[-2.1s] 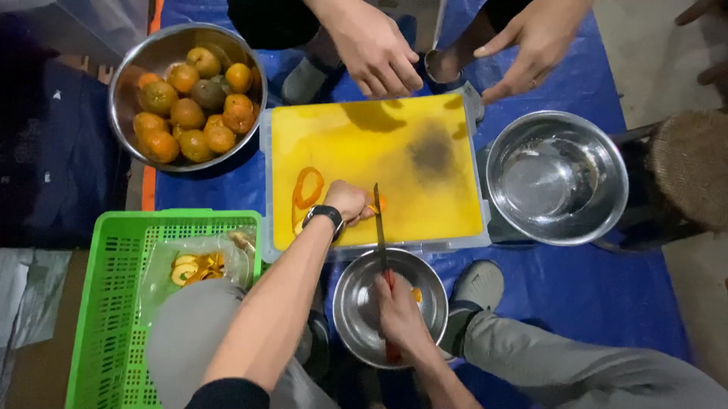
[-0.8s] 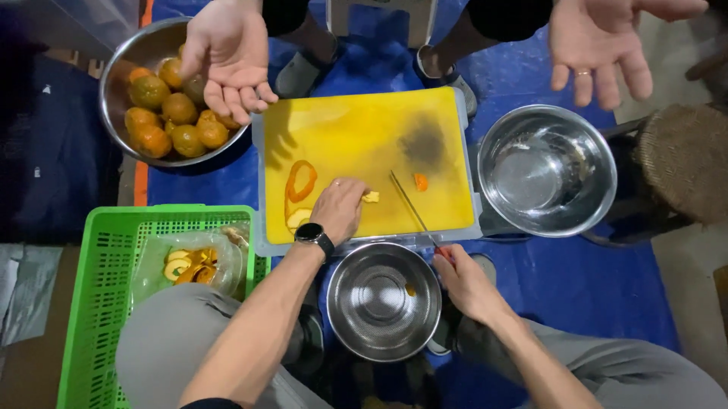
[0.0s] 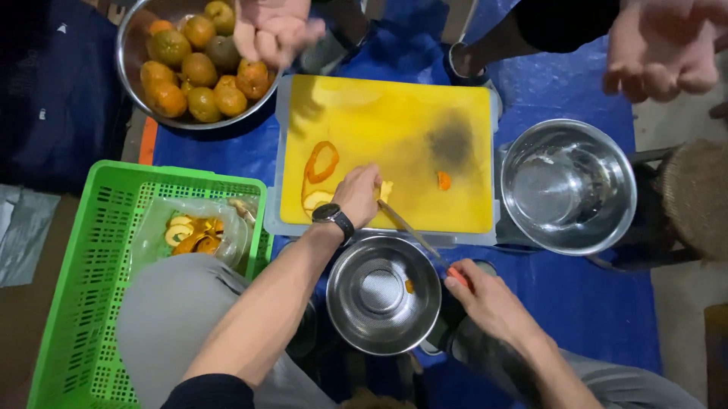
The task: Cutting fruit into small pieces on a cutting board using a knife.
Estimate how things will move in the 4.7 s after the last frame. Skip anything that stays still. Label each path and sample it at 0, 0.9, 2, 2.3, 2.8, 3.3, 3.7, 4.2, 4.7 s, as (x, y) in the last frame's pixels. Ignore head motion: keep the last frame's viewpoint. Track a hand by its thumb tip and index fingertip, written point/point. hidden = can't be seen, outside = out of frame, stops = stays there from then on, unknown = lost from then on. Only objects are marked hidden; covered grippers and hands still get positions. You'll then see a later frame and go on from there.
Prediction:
red-handled kitchen knife: (432, 252) (439, 231) (439, 225) (453, 230) (442, 248) (441, 240) (437, 234) stops
pale sliver of pith: hidden hidden (390, 183) (423, 173) stops
left hand: (364, 199)/(377, 189) (377, 209)/(387, 183) (380, 209)/(393, 174) (375, 208)/(378, 170) (380, 200)/(381, 190) (380, 208)/(391, 181) stops
right hand: (448, 278)/(449, 285) (449, 252)/(457, 245) (449, 240)/(456, 244) (462, 243)/(460, 260) (462, 260)/(462, 282) (453, 258)/(463, 269) (451, 254)/(459, 259) (448, 248)/(457, 251) (443, 246)/(450, 250)

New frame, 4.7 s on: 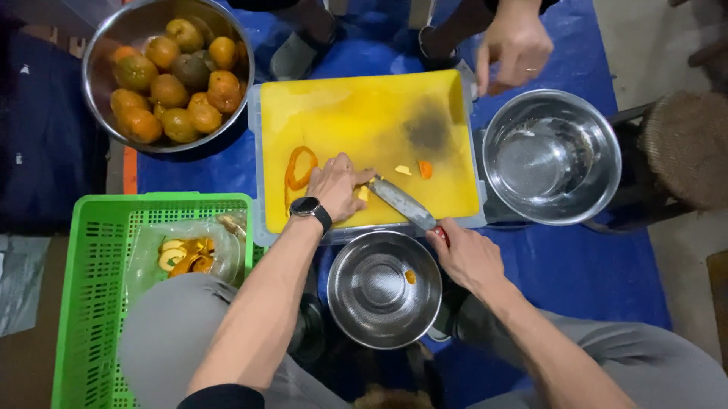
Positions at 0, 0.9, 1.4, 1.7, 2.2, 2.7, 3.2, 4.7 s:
red-handled kitchen knife: (424, 220) (440, 234) (433, 234) (441, 227) (434, 226) (404, 246) (401, 245) (427, 227)
oblong orange peel piece: (364, 191) (361, 183) (362, 191) (362, 194) (367, 191) (369, 195) (370, 194) (362, 145)
pale sliver of pith: (403, 169) (413, 164) (421, 162) stops
left hand: (364, 207)/(374, 176) (365, 200)/(358, 170) (365, 209)/(361, 183) (364, 204)/(360, 190) (361, 182)/(365, 175) (371, 197)/(364, 193) (373, 194)/(364, 194) (341, 149)/(342, 144)
right hand: (430, 235)/(440, 237) (447, 235)/(443, 272) (442, 235)/(443, 270) (449, 231)/(443, 259) (446, 234)/(436, 256) (410, 255)/(406, 275) (409, 250)/(405, 272) (435, 229)/(423, 253)

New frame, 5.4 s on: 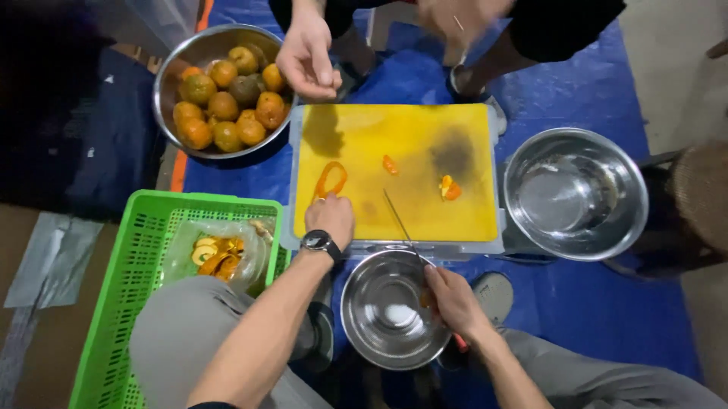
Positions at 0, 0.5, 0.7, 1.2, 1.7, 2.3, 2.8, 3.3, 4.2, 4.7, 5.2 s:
red-handled kitchen knife: (420, 259) (436, 255) (407, 261) (400, 261) (404, 261) (399, 255) (401, 256) (395, 257) (400, 258) stops
left hand: (340, 211)/(341, 214) (364, 203)/(366, 202) (367, 206)/(363, 208) (366, 202)/(364, 212) (355, 218)/(362, 214) (361, 206)/(355, 195) (358, 211)/(363, 207) (354, 215)/(364, 209) (363, 202)/(357, 210) (360, 203)/(358, 207) (374, 199)/(374, 189)
right hand: (429, 267)/(428, 292) (441, 262)/(443, 287) (415, 273)/(413, 295) (407, 272)/(401, 289) (411, 268)/(401, 290) (403, 262)/(400, 283) (407, 263)/(403, 284) (400, 262)/(398, 287) (405, 268)/(399, 289) (410, 260)/(402, 278) (416, 268)/(406, 288)

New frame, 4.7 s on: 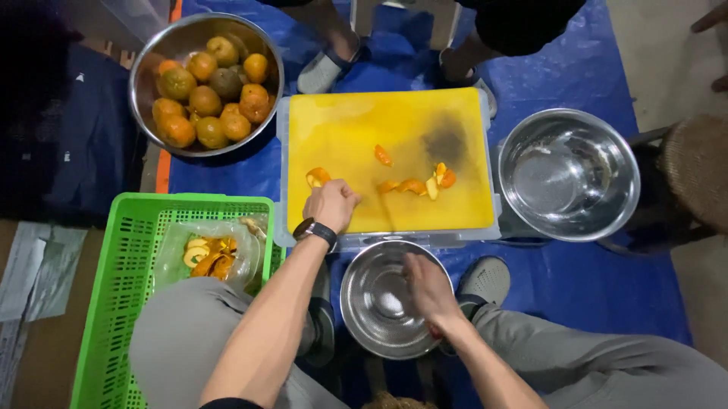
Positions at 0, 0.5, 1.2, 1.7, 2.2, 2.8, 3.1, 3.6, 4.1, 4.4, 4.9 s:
red-handled kitchen knife: (403, 252) (404, 251) (395, 252) (384, 252) (400, 253) (387, 256) (384, 251) (401, 254) (399, 254) (384, 262) (398, 256)
long curly orange peel strip: (318, 178) (331, 173) (307, 185) (307, 184) (322, 185) (316, 178) (317, 178) (329, 182) (347, 202) stops
left hand: (354, 199)/(352, 203) (369, 194)/(368, 183) (348, 193)/(346, 207) (347, 195)/(350, 203) (364, 198)/(365, 183) (352, 201)/(351, 202) (353, 200)/(348, 204) (371, 208)/(368, 191) (349, 202)/(346, 204) (347, 201)/(345, 205) (336, 207)/(340, 209)
right hand: (409, 254)/(401, 273) (415, 261)/(405, 283) (402, 260)/(396, 284) (390, 255)/(385, 279) (410, 258)/(402, 281) (396, 262)/(393, 285) (391, 258)/(390, 280) (414, 260)/(403, 283) (403, 264)/(399, 285) (391, 272)/(388, 292) (402, 264)/(396, 286)

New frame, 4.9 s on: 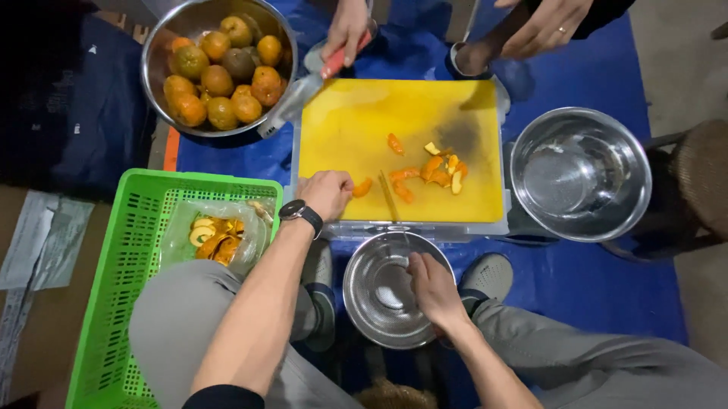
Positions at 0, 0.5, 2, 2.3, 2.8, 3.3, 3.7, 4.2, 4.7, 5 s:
red-handled kitchen knife: (408, 244) (395, 246) (395, 244) (385, 249) (384, 250) (419, 238) (446, 227) (419, 231) (423, 239) (421, 242)
oblong orange peel piece: (395, 143) (395, 143) (395, 143) (395, 143) (395, 143) (395, 143) (395, 143) (349, 142) (344, 134) (344, 134)
left hand: (348, 193)/(351, 195) (350, 195)/(350, 186) (354, 193)/(347, 179) (345, 195)/(338, 187) (349, 199)/(341, 191) (373, 193)/(365, 184) (371, 173)/(372, 156) (343, 139)/(347, 136) (365, 193)/(367, 190) (361, 198)/(370, 190)
right hand: (413, 252)/(404, 273) (405, 255)/(397, 275) (404, 255)/(398, 277) (395, 262)/(387, 283) (394, 256)/(385, 278) (423, 243)/(411, 262) (452, 232)/(440, 255) (425, 242)/(421, 266) (434, 251)/(440, 277) (436, 254)/(438, 276)

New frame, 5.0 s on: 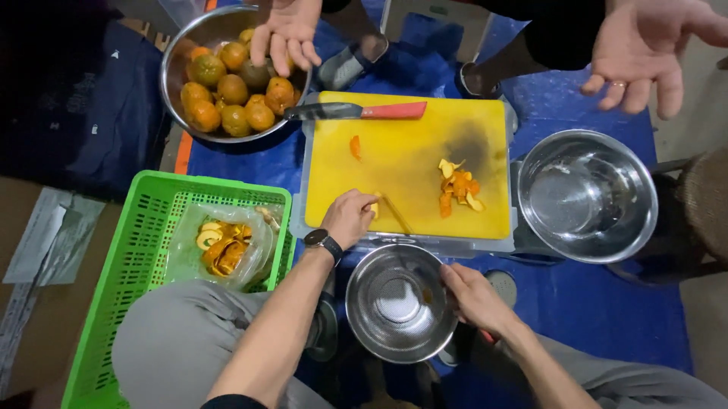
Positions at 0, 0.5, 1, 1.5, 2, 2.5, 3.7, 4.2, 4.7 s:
red-handled kitchen knife: (427, 256) (414, 254) (409, 254) (409, 251) (421, 251) (447, 239) (451, 247) (450, 236) (451, 236)
left hand: (368, 210)/(377, 202) (387, 213)/(378, 195) (386, 212)/(380, 199) (380, 208)/(377, 205) (377, 209)/(378, 202) (381, 213)/(384, 194) (377, 213)/(386, 198) (379, 217)/(387, 197) (383, 214)/(387, 190)
right hand: (442, 269)/(443, 291) (421, 264)/(414, 287) (418, 263)/(411, 286) (415, 259)/(410, 279) (427, 255)/(416, 273) (451, 250)/(453, 262) (457, 260)/(462, 257) (453, 247)/(462, 245) (457, 245)/(464, 246)

